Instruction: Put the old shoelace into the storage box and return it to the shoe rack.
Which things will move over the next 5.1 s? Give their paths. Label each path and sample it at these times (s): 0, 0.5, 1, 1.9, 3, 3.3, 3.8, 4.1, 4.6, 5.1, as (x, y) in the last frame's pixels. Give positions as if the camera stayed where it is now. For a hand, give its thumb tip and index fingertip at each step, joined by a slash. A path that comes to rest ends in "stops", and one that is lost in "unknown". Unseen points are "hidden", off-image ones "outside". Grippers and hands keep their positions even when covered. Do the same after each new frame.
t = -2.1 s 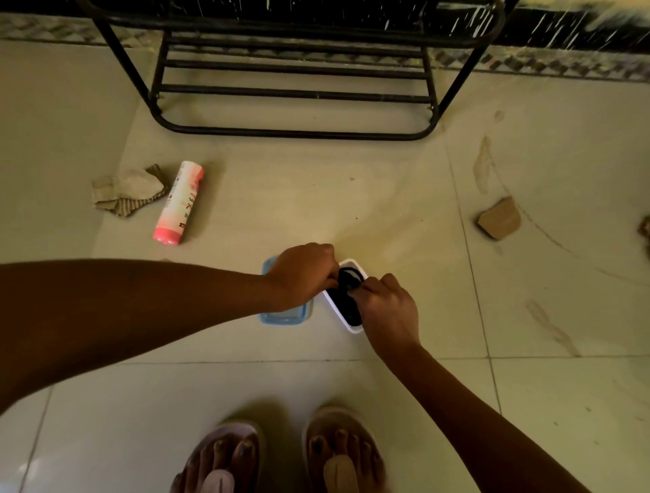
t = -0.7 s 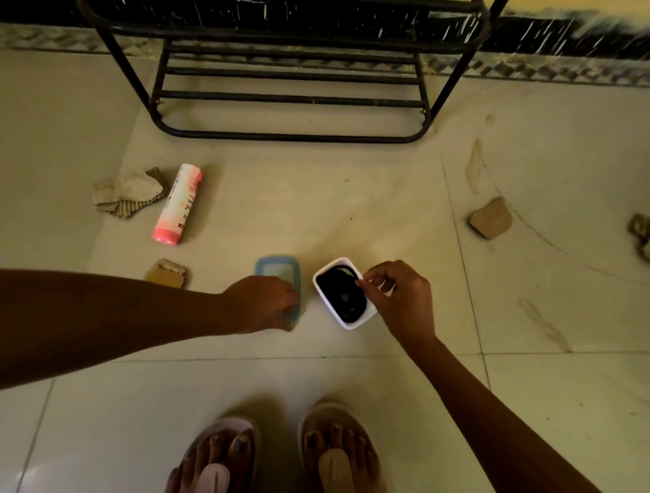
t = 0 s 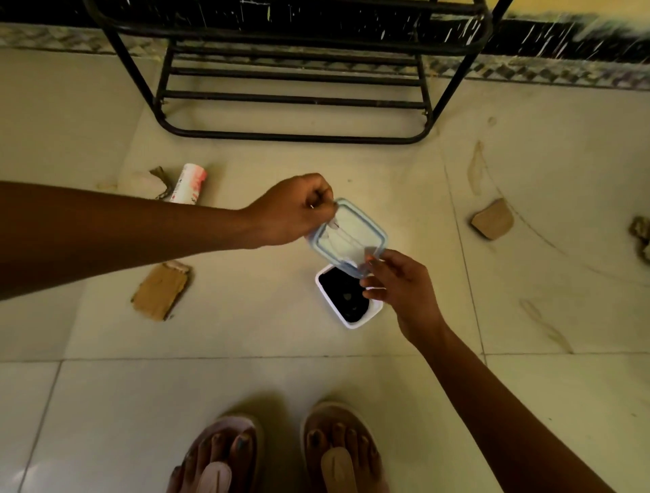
white plastic storage box: (349, 297) (349, 297) (346, 295) (352, 292) (355, 252) (345, 267) (349, 278) (349, 282) (366, 222) (415, 15)
blue-rimmed clear lid: (348, 237) (348, 293) (346, 293) (352, 292) (355, 250) (345, 266) (349, 277) (349, 281) (365, 222) (414, 17)
black shoelace: (346, 296) (346, 296) (345, 293) (351, 291) (355, 250) (345, 267) (347, 279) (348, 283) (365, 220) (415, 7)
left hand: (334, 207)/(330, 207) (341, 266)/(340, 257) (341, 261)/(334, 263) (349, 260)/(348, 258) (343, 270)/(339, 269) (344, 246)/(342, 255) (348, 245)/(343, 256) (348, 246)/(343, 257) (371, 258)/(348, 191) (413, 53)/outside
right hand: (366, 256)/(363, 254) (363, 309)/(373, 296) (361, 305)/(358, 295) (364, 261)/(354, 258) (353, 282)/(352, 272) (351, 295)/(349, 285) (349, 265)/(349, 266) (357, 255)/(353, 266) (375, 230)/(375, 226) (434, 39)/(421, 39)

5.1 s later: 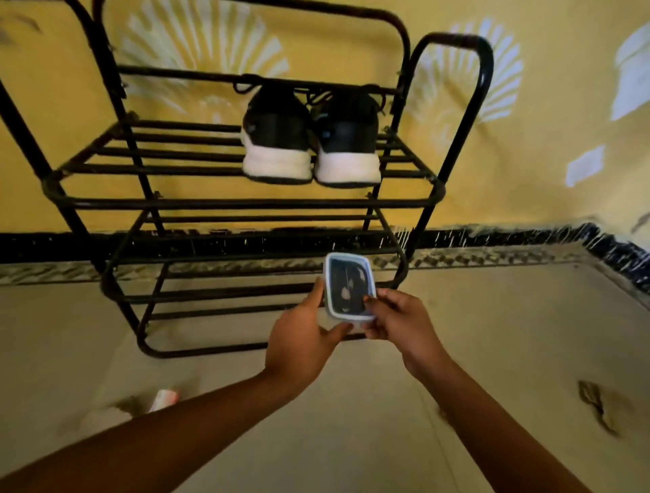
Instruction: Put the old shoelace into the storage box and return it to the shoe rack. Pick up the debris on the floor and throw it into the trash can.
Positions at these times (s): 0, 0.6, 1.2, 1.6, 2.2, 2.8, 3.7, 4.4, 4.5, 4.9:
white plastic storage box: (350, 290) (349, 237) stops
blue-rimmed clear lid: (350, 287) (349, 233) stops
black shoelace: (349, 287) (349, 235) stops
pink and white tube container: (162, 403) (162, 403) (162, 403) (162, 403) (162, 403) (162, 403) (185, 434) (457, 437) (470, 427) (473, 419)
orange-brown cardboard scrap: outside outside outside outside outside outside (82, 472) (264, 430) (292, 426) (375, 402)
torn corrugated cardboard scrap: (107, 419) (107, 419) (107, 419) (107, 419) (107, 419) (107, 419) (128, 419) (286, 382) (306, 382) (370, 379)
left hand: (354, 317)/(328, 262) (350, 258)/(335, 222) (349, 267)/(327, 231) (339, 301)/(322, 262) (206, 471)/(194, 421) outside (116, 453)/(114, 427) (278, 418)/(273, 403) (298, 414)/(293, 400) (371, 406)/(362, 397)
right hand: (367, 298)/(359, 296) (363, 235)/(362, 233) (366, 235)/(371, 232) (362, 272)/(360, 258) (269, 430)/(259, 406) outside/(172, 483) (187, 461)/(159, 446) (453, 448)/(428, 419) (463, 437)/(433, 409) (457, 425)/(441, 400)

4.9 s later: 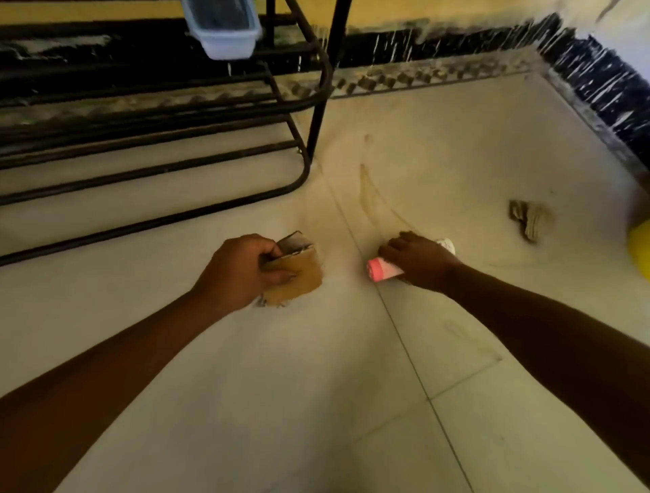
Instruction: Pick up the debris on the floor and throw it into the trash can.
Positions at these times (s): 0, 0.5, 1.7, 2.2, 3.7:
pink and white tube container: (410, 259) (423, 301) outside (558, 223) outside
orange-brown cardboard scrap: (294, 276) (349, 334) (610, 184) (502, 216) outside
torn corrugated cardboard scrap: (294, 244) (354, 293) outside (516, 174) outside
flat tan cardboard scrap: hidden (413, 313) outside (544, 209) outside
crumpled cardboard scrap: (531, 220) (531, 220) (531, 220) (531, 220) outside
left hand: (296, 275)/(284, 268) (363, 322)/(340, 316) outside (542, 182)/(535, 179) outside
right hand: (394, 269)/(379, 248) (403, 310)/(411, 284) outside (546, 216)/(555, 214) outside

